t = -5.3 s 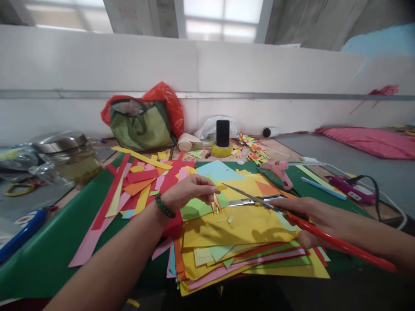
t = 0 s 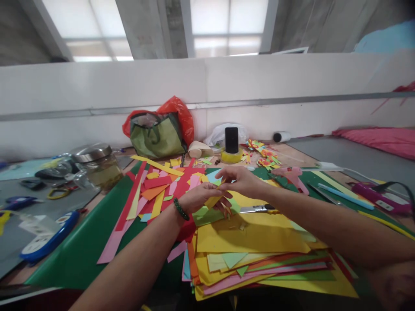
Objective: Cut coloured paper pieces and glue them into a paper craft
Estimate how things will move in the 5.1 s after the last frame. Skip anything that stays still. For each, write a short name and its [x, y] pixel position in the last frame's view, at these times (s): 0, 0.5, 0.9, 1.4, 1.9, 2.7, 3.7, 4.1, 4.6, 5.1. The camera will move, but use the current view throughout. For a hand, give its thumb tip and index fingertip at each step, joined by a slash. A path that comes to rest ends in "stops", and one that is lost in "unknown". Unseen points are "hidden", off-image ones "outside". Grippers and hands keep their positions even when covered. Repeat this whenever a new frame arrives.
yellow paper strip: [215, 197] [224, 166] [225, 167] [216, 171] [209, 183] [211, 179] hidden hidden hidden hidden
folded orange paper piece: [226, 211] [226, 211] [223, 205] [212, 187] [203, 189] [213, 188] hidden hidden [208, 196] [208, 196]
small green paper piece: hidden hidden hidden hidden hidden hidden [205, 162] [207, 162] [209, 160] [226, 172]
left hand: [229, 191]/[230, 199] [219, 181]/[213, 184] [222, 197]/[217, 193] [210, 165]/[209, 172] [210, 174]/[211, 171] [218, 173]/[221, 171] [221, 189]/[215, 190] [218, 185]/[215, 189] [210, 171]/[207, 168] [223, 179]/[217, 179]
right hand: [219, 188]/[217, 180] [231, 164]/[234, 158] [233, 167]/[235, 159] [224, 177]/[227, 168] [222, 193]/[229, 198] [213, 189]/[213, 183] [205, 163]/[205, 159] [206, 158]/[207, 154] [211, 162]/[213, 158] [228, 174]/[232, 171]

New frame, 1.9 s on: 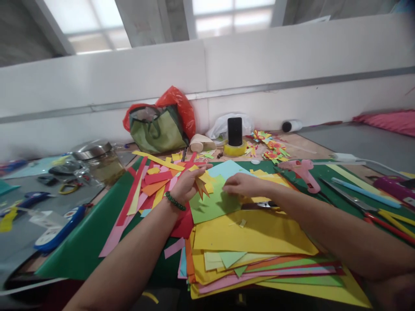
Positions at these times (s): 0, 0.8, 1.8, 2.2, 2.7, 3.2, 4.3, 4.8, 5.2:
folded orange paper piece: [200, 187] [212, 185] hidden hidden [209, 191] [209, 191] hidden hidden hidden
small green paper piece: hidden hidden [206, 156] [208, 156] [209, 155] [225, 167] [225, 178] [226, 180] [226, 184]
left hand: [208, 169]/[210, 166] [216, 169]/[221, 167] [221, 185]/[215, 186] [218, 181]/[215, 185] [208, 166]/[207, 163] [222, 175]/[215, 175] [230, 181]/[221, 181] [228, 182]/[226, 178] [230, 177]/[226, 186]
right hand: [221, 190]/[229, 195] [211, 186]/[212, 179] [206, 157]/[207, 153] [208, 152]/[209, 148] [211, 157]/[213, 153] [227, 170]/[232, 167] [226, 181]/[230, 179] [230, 181]/[230, 177] [230, 182]/[230, 180]

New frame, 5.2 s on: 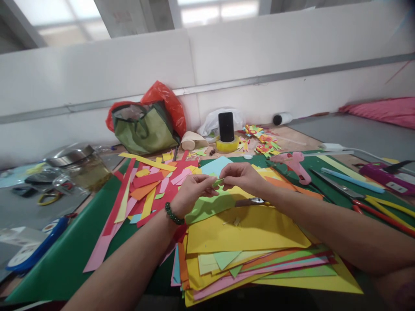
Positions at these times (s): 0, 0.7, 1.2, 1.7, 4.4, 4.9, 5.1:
scissors with red and yellow handles: [361, 200] [361, 200] [361, 200] [361, 200] hidden [285, 219] [284, 220]
left hand: [221, 176]/[218, 184] [224, 181]/[220, 185] [225, 182]/[221, 188] [226, 183]/[222, 189] [220, 182]/[214, 185] [222, 186]/[220, 187] [223, 186]/[220, 189]

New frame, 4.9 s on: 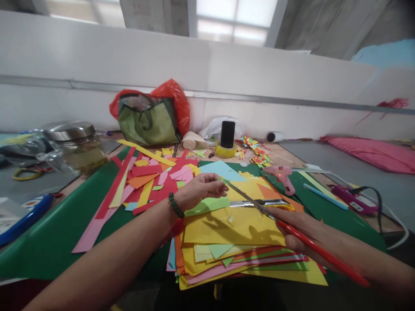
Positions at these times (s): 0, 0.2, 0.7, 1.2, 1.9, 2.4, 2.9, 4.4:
scissors with red and yellow handles: [276, 218] [275, 218] [273, 217] [273, 218] [285, 215] hidden hidden [338, 216]
left hand: [228, 182]/[223, 185] [228, 183]/[222, 186] [229, 184]/[223, 188] [228, 184]/[223, 187] [228, 184]/[223, 187] [224, 175]/[221, 181] stops
right hand: [279, 237]/[257, 211] [280, 236]/[257, 211] [271, 232]/[251, 215] [273, 231]/[257, 227] [275, 223]/[265, 210] unknown

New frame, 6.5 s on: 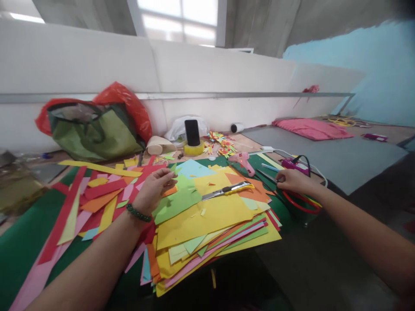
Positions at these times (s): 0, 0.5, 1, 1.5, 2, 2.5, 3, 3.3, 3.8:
scissors with red and yellow handles: [289, 185] [270, 175] [265, 172] stops
yellow paper strip: hidden hidden [169, 181] [169, 181] [169, 181] [169, 181] [169, 181] [157, 177] [167, 181]
folded orange paper piece: [170, 191] [170, 191] [170, 191] [170, 191] [170, 191] [170, 191] [165, 197] [143, 167] [168, 192]
small green paper piece: [176, 172] [179, 173] [167, 162] [164, 161] [177, 169] [193, 152] [185, 169] [184, 172] [179, 188]
left hand: [181, 173]/[173, 175] [182, 174]/[174, 176] [168, 165]/[162, 168] [165, 165]/[159, 168] [179, 172]/[176, 175] [163, 171]/[160, 175] [167, 199]/[159, 196] [156, 174]/[150, 174] [168, 198]/[166, 193]
right hand: [280, 185]/[278, 183] [260, 166]/[264, 171] unknown

